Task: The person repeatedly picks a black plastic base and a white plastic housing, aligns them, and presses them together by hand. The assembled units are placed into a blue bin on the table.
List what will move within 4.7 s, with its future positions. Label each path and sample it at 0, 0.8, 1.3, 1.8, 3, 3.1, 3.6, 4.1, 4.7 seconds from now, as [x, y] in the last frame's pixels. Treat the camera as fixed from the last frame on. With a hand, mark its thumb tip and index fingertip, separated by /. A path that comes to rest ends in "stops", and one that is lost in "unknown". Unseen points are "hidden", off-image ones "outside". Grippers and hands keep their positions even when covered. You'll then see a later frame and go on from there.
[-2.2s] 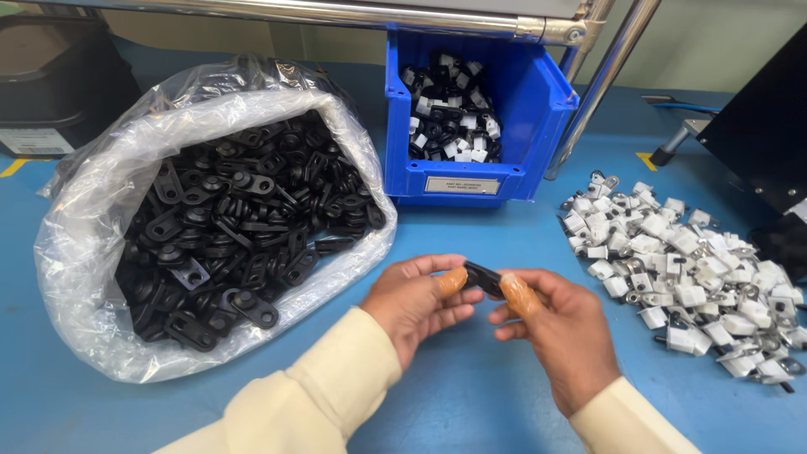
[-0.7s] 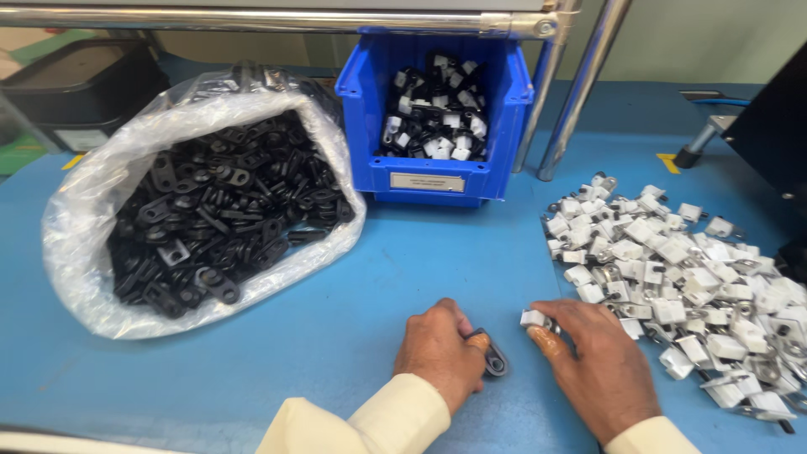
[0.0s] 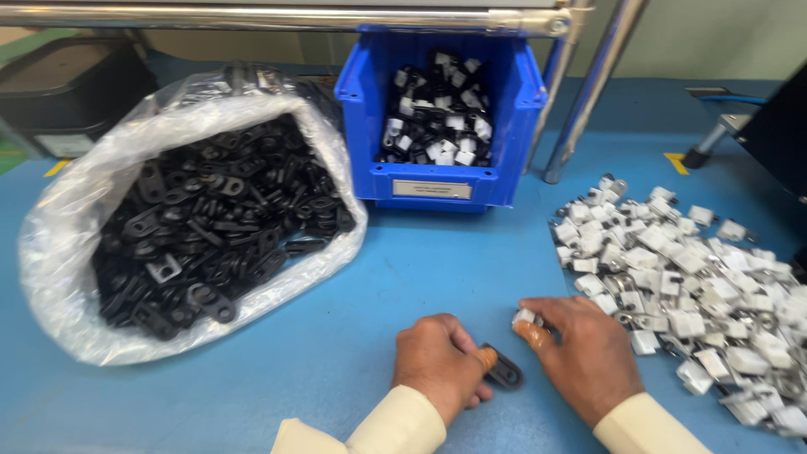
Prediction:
black plastic base: [501, 367] [513, 355] [513, 353] hidden [505, 333] [505, 333] [510, 346] [506, 343] [501, 342]
white plastic housing with metal tab: [526, 318] [524, 331] [526, 337] [515, 338] [516, 317] [515, 316] [510, 319] stops
left hand: [491, 351]/[474, 358] [505, 343]/[491, 341] [490, 333]/[488, 335] [489, 334]/[493, 343] [496, 339]/[491, 345] [495, 337]/[491, 344] [497, 326]/[498, 343] [509, 341]/[492, 354] [506, 331]/[489, 344]
right hand: [522, 327]/[525, 305] [523, 342]/[529, 315] [521, 342]/[528, 322] [513, 354]/[517, 329] [535, 328]/[511, 304] [527, 323]/[509, 305] [509, 322]/[503, 309] [502, 319]/[503, 324] [508, 318]/[503, 320]

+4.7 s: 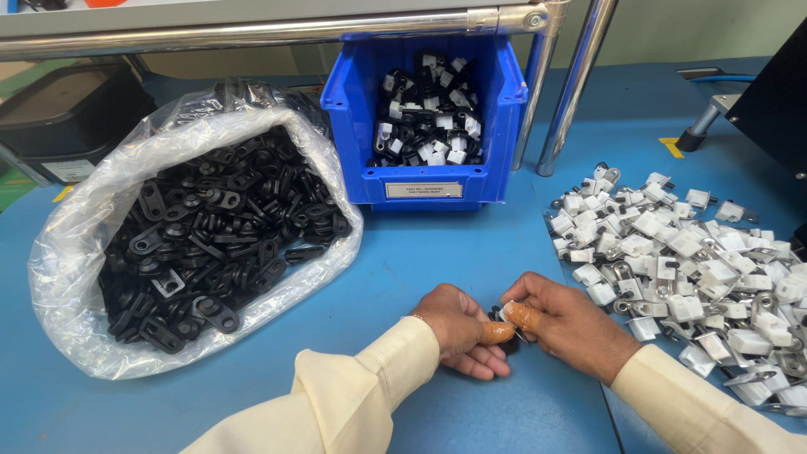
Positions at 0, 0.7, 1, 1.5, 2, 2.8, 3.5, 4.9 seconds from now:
black plastic base: [506, 335] [513, 334] [502, 325] [487, 323] [497, 330] [492, 315] [494, 311] [504, 308]
white plastic housing with metal tab: [508, 313] [499, 311] [495, 311] [488, 309] [497, 320] [491, 306] [485, 303] [505, 307]
left hand: [509, 325]/[494, 339] [518, 328]/[507, 344] [519, 334]/[501, 338] [487, 328]/[477, 299] [504, 337]/[490, 312] [499, 322]/[485, 296] [498, 314]/[476, 297] [492, 311]/[490, 315]
right hand: [512, 312]/[507, 314] [508, 306]/[512, 310] [501, 303]/[507, 305] [522, 292]/[509, 312] [517, 319]/[512, 324] [517, 320]/[509, 324] [527, 297]/[509, 320] [531, 296]/[517, 318]

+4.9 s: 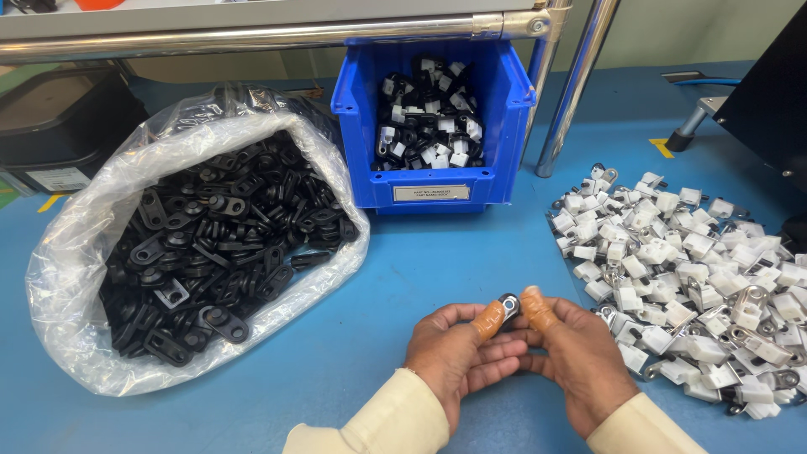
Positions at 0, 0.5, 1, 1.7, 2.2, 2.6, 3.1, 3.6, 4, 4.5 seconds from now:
black plastic base: [507, 308] [510, 310] [513, 309] [504, 312] [512, 329] [513, 326] [513, 319] [484, 315] [474, 343] hidden
white plastic housing with metal tab: [508, 306] [513, 307] [513, 307] [503, 310] [516, 329] [517, 325] [518, 315] [485, 308] [472, 345] hidden
left hand: [497, 311]/[494, 315] [514, 319]/[499, 320] [517, 318]/[508, 326] [510, 314]/[501, 327] [522, 335]/[503, 339] [523, 336]/[506, 335] [507, 333]/[499, 309] [489, 336]/[472, 308] [459, 358]/[444, 328] [349, 301]/[350, 291]
right hand: [532, 295]/[518, 317] [540, 308]/[523, 307] [540, 310]/[527, 316] [530, 306]/[517, 327] [526, 306]/[520, 316] [533, 310]/[520, 316] [542, 308]/[531, 317] [511, 295]/[504, 300] [472, 319]/[474, 337] [512, 273]/[503, 268]

